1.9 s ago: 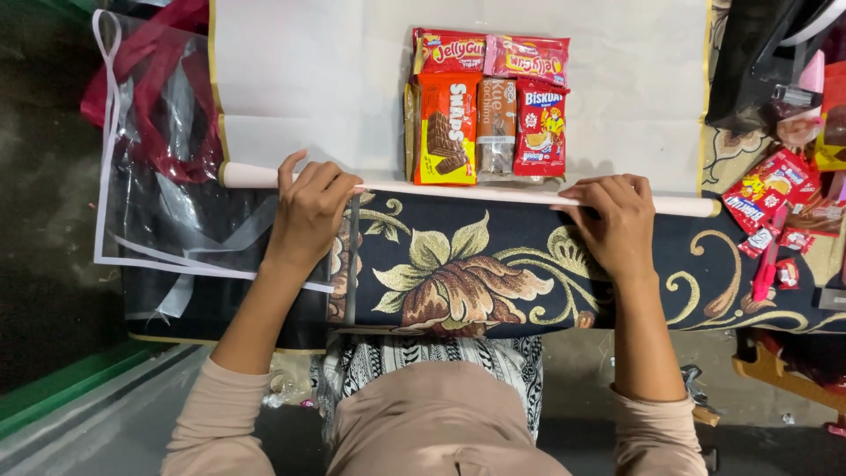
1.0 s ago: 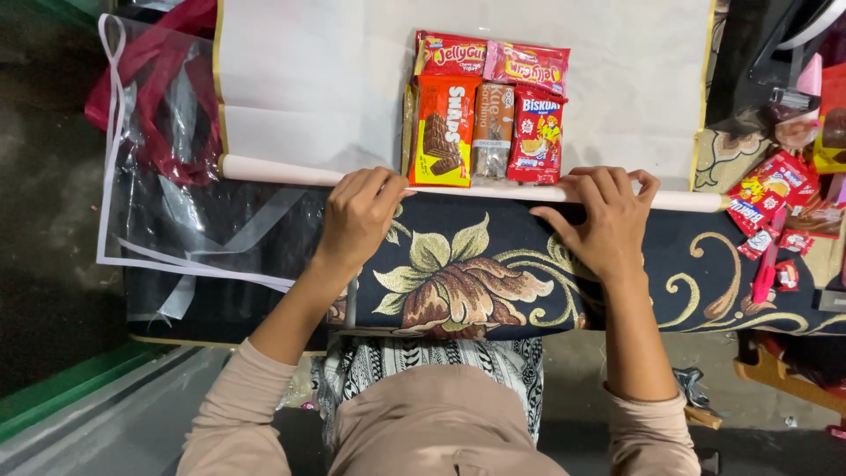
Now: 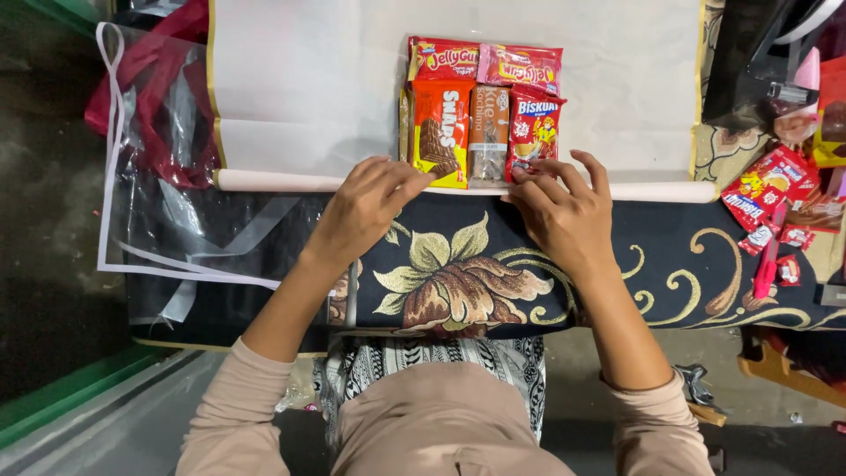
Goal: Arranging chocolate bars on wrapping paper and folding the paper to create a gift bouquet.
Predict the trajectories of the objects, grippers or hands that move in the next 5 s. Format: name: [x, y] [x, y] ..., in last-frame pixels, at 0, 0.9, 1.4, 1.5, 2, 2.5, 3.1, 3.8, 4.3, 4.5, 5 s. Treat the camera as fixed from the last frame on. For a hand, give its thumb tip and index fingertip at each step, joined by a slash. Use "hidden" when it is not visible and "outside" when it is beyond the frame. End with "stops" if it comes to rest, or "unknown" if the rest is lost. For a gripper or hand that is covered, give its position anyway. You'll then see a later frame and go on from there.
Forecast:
left hand: [406, 186]/[429, 179] [475, 204]/[471, 181] [475, 188]/[473, 184] [474, 186]/[472, 184] [462, 197]/[468, 180] [423, 190]/[473, 172] [435, 166]/[523, 185] [450, 172]/[511, 180] [426, 177]/[485, 193] [427, 176]/[481, 193] [426, 186]/[453, 167]
right hand: [509, 184]/[516, 191] [510, 184]/[515, 191] [511, 184]/[518, 184] [510, 184]/[518, 178] [510, 183]/[515, 185] [510, 182]/[517, 183] [523, 178]/[516, 180] [535, 196]/[537, 194] [535, 188]/[538, 191] stops

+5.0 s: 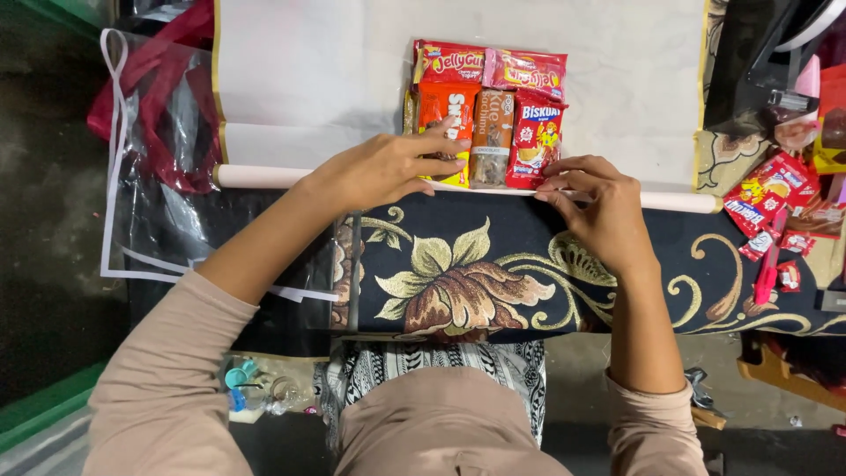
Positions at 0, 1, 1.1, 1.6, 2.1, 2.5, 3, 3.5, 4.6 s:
left hand: [430, 191]/[457, 172] [437, 194]/[444, 191] [436, 194]/[441, 192] [437, 193]/[454, 184] [433, 196]/[455, 173] [434, 193]/[443, 187] [438, 192]/[450, 176] [431, 195]/[455, 185] [433, 191]/[442, 186]
right hand: [539, 196]/[541, 192] [554, 191]/[559, 177] [563, 199]/[571, 176] [831, 78]/[803, 89] [828, 102]/[821, 116] [778, 138]/[778, 139] [555, 188]/[545, 201] [448, 200]/[446, 199] [445, 198]/[451, 206]

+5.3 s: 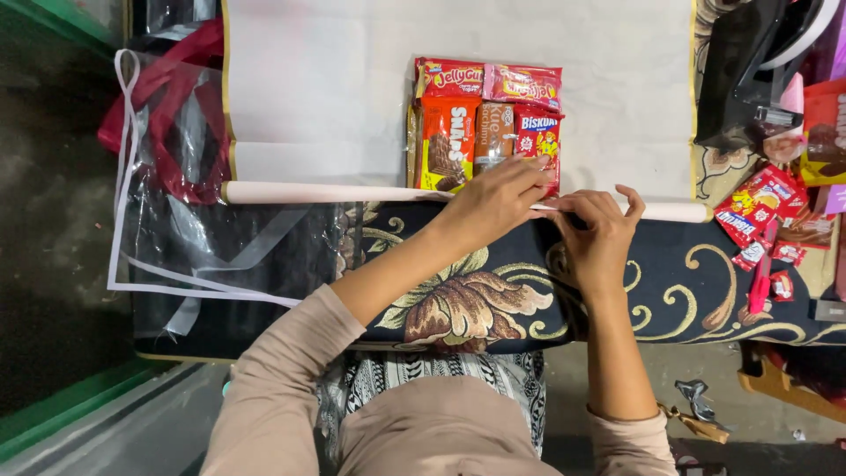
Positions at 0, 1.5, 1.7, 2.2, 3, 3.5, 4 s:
left hand: [544, 215]/[544, 190] [534, 204]/[547, 190] [533, 202]/[546, 190] [538, 203]/[532, 205] [537, 207]/[532, 200] [533, 199]/[532, 197] [532, 195]/[539, 193]
right hand: [543, 211]/[555, 209] [710, 146]/[696, 146] [797, 119]/[812, 107] [792, 91]/[780, 107] [544, 183]/[528, 176] [559, 192]/[538, 188] [797, 101]/[784, 117]

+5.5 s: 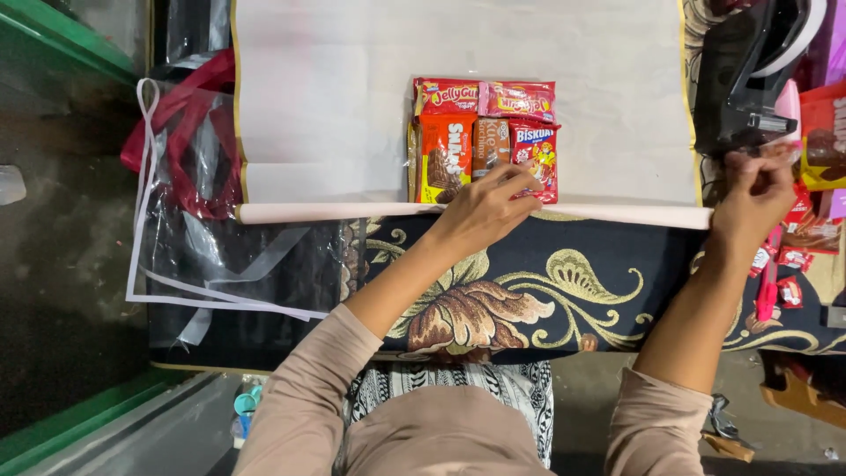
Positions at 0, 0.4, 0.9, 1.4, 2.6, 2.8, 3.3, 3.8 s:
left hand: [530, 203]/[534, 207] [530, 203]/[536, 202] [534, 204]/[532, 203] [533, 207]/[531, 205] [536, 207]/[533, 195] [547, 178]/[545, 120] unknown
right hand: [758, 157]/[743, 168] [633, 189]/[632, 193] [543, 207]/[550, 208] [541, 210]/[553, 203] [557, 185]/[551, 185] [508, 221]/[548, 178] [370, 342]/[367, 317] [346, 374]/[361, 376]

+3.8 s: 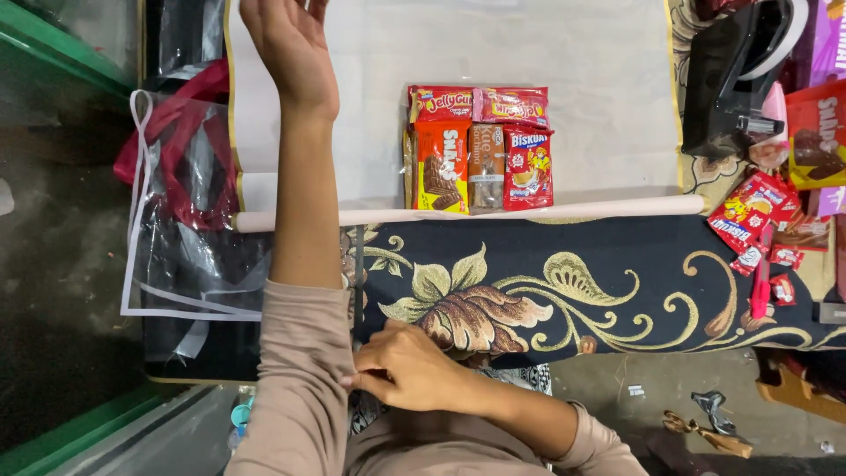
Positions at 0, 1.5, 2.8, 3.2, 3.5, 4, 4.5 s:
white wrapping paper with gold edges: [455, 103] [467, 110] [527, 158] [553, 186] [539, 182] [543, 161] [513, 144]
bundle of snack packets: [478, 149] [475, 142] [464, 144] [474, 144] [473, 147] [484, 108] [480, 85]
clear plastic sheet with white border: [226, 212] [226, 212] [240, 214] [209, 224] [209, 224] [205, 230] [209, 223]
right hand: [345, 381]/[360, 382] [548, 256]/[552, 235] [540, 233]/[547, 192] [519, 272]/[528, 225] [484, 261]/[446, 204] [437, 191]/[430, 145] [472, 166]/[444, 85]

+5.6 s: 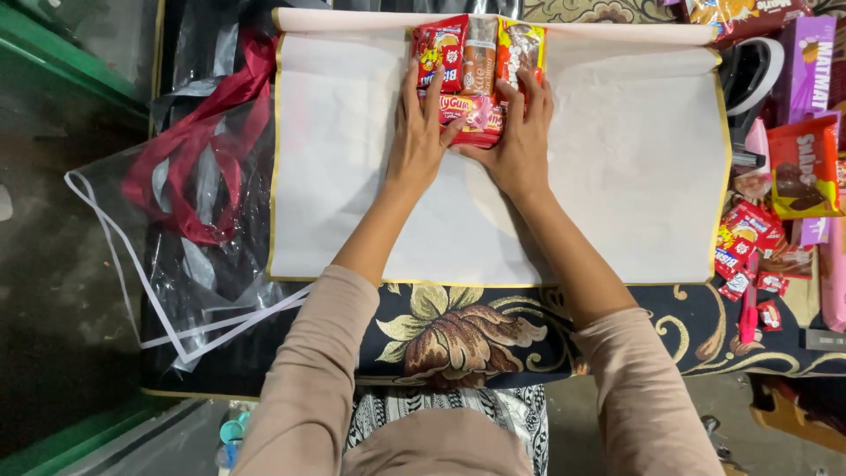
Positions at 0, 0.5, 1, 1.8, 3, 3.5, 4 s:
white wrapping paper with gold edges: [497, 149] [495, 148] [497, 148] [474, 153] stops
left hand: [464, 115]/[438, 69] [451, 113]/[436, 74] [434, 111]/[382, 66] [406, 171]/[377, 129] [381, 182]/[384, 140] [455, 309]/[447, 243] [440, 290]/[442, 259]
right hand: [449, 146]/[500, 85] [448, 145]/[496, 83] [456, 148]/[501, 77] [569, 176]/[595, 146] [556, 183]/[587, 148] [454, 308]/[464, 240] [535, 148]/[535, 140]

